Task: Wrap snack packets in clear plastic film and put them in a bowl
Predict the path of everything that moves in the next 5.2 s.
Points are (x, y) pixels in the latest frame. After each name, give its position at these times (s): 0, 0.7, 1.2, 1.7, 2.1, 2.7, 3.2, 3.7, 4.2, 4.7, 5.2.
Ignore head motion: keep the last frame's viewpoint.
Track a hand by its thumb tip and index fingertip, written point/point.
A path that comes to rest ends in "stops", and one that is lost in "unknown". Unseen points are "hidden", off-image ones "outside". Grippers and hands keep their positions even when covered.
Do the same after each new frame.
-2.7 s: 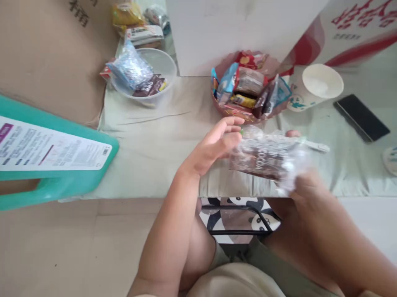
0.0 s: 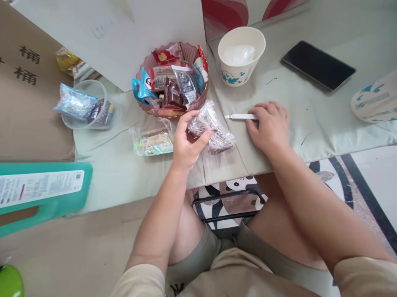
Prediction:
brown and white snack packet bundle: (210, 132) (193, 125) (178, 122) (214, 140) (206, 144) (217, 142) (215, 146) (212, 149) (213, 147) (223, 153) (211, 153)
clear plastic film sheet: (212, 130) (196, 122) (178, 120) (225, 143) (220, 145) (211, 141) (210, 142) (191, 144) (177, 148) (212, 149) (195, 161)
white utility knife: (247, 117) (209, 128) (224, 138) (247, 116) (258, 116) stops
left hand: (211, 136)/(198, 115) (198, 131)/(189, 115) (167, 132)/(149, 114) (214, 141)/(201, 133) (191, 139)/(190, 125) (175, 139)/(176, 135) (193, 140)/(192, 147) (171, 124)/(172, 129) (158, 124)/(158, 122) (208, 169)/(205, 167) (195, 188)/(196, 189)
right hand: (250, 120)/(249, 114) (207, 137)/(212, 140) (226, 146)/(229, 153) (247, 120)/(247, 115) (226, 163)/(221, 148) (254, 133)/(248, 130) (236, 147)/(224, 133) (231, 147)/(217, 139) (240, 161)/(234, 165) (237, 161)/(227, 134) (220, 161)/(204, 141)

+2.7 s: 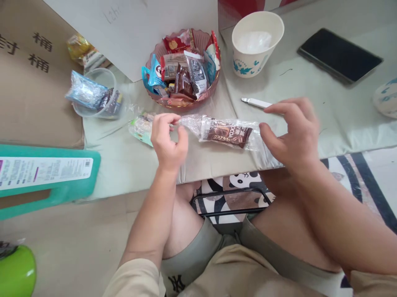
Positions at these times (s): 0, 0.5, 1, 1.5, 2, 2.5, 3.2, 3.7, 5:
brown and white snack packet bundle: (226, 132) (224, 136) (220, 139) (222, 137) (232, 144) (218, 144) (222, 152) (208, 46) hidden
clear plastic film sheet: (220, 130) (219, 133) (199, 133) (184, 138) (221, 140) (202, 151) (210, 143) (223, 149) (223, 149)
left hand: (184, 127)/(184, 123) (201, 130)/(200, 136) (180, 112)/(180, 117) (166, 112)/(167, 109) (215, 160)/(212, 158) (201, 178)/(202, 180) (190, 145)/(191, 128) stops
right hand: (267, 123)/(260, 120) (245, 139)/(234, 124) (239, 138)/(225, 130) (250, 152)/(243, 156) (246, 153)/(237, 125) (227, 152)/(212, 131) (221, 159)/(218, 142) (194, 82)/(193, 33) unknown

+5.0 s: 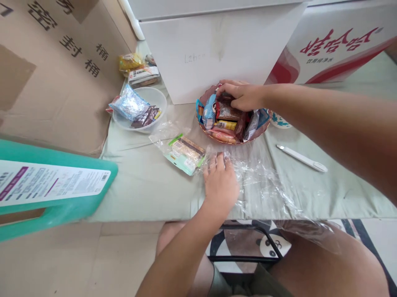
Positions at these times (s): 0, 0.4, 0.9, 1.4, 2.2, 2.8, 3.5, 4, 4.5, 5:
clear plastic film sheet: (264, 188) (263, 191) (268, 190) (287, 202) (274, 199) (275, 193) (283, 192) (275, 191) (273, 199) (270, 181)
left hand: (229, 175)/(227, 158) (228, 178)/(229, 159) (237, 164)/(232, 156) (256, 174)/(258, 156) (243, 158)/(226, 148) (243, 178)/(233, 171) (233, 169)/(230, 172) (232, 158)/(228, 165) (239, 185)/(242, 164) (251, 162)/(247, 163)

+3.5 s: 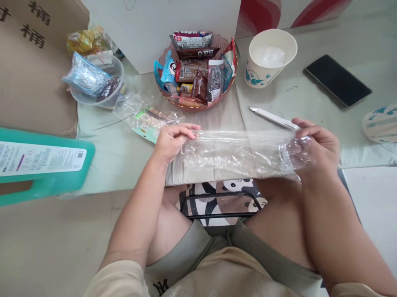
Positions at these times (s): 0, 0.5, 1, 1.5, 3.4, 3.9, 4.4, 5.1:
clear plastic film sheet: (242, 153) (235, 155) (226, 160) (230, 145) (225, 157) (218, 148) (221, 138) (226, 139)
left hand: (194, 136)/(191, 140) (192, 126)/(191, 134) (197, 150)/(199, 129) (209, 127)/(210, 130) (209, 144)/(213, 145) (206, 136)/(202, 135) (214, 141)/(215, 134) (208, 141)/(205, 135)
right hand: (291, 135)/(290, 139) (303, 138)/(287, 149) (257, 152)/(261, 132) (234, 136)/(240, 142) unknown

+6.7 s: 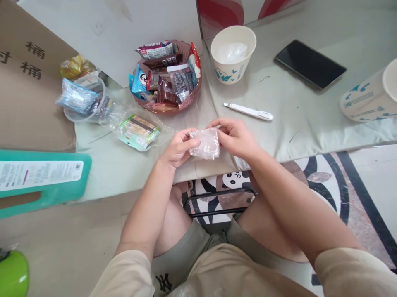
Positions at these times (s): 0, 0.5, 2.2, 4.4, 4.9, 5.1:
brown and white snack packet bundle: (158, 54) (158, 54) (158, 54) outside outside outside
clear plastic film sheet: (205, 143) (212, 125) (229, 50) hidden hidden hidden
red scalloped bowl of snacks: (166, 80) (166, 80) (166, 85) outside outside outside
left hand: (204, 141)/(201, 137) (210, 127)/(203, 124) (135, 85)/(134, 86) (338, 2)/outside outside outside
right hand: (211, 133)/(206, 132) (214, 123)/(218, 124) (230, 101)/(230, 86) outside unknown

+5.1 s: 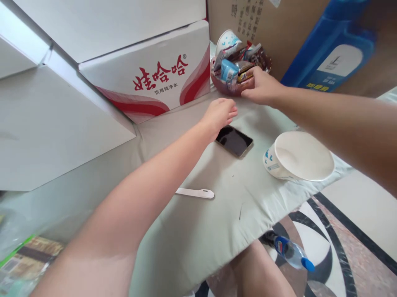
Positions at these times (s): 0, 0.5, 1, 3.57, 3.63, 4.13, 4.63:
white utility knife: (194, 193) (194, 193) (194, 193) (194, 193) (194, 193) (194, 193) (164, 219)
red scalloped bowl of snacks: (239, 71) (228, 73) stops
white paper cup with blue print: (298, 158) (298, 158) (286, 158) (99, 188) stops
clear plastic bowl: outside outside outside (162, 151) (166, 156) (147, 161) (147, 161)
dark purple snack packet in film: outside outside outside outside (25, 254) (48, 239) (66, 296)
left hand: (234, 103)/(235, 105) (229, 138)/(228, 145) outside outside outside (29, 271)/(2, 269) outside
right hand: (242, 95)/(244, 78) (250, 102)/(239, 95) (288, 195)/(287, 195) (192, 177)/(196, 155) (193, 180)/(199, 163) (184, 208)/(184, 190) (147, 244)/(155, 230)

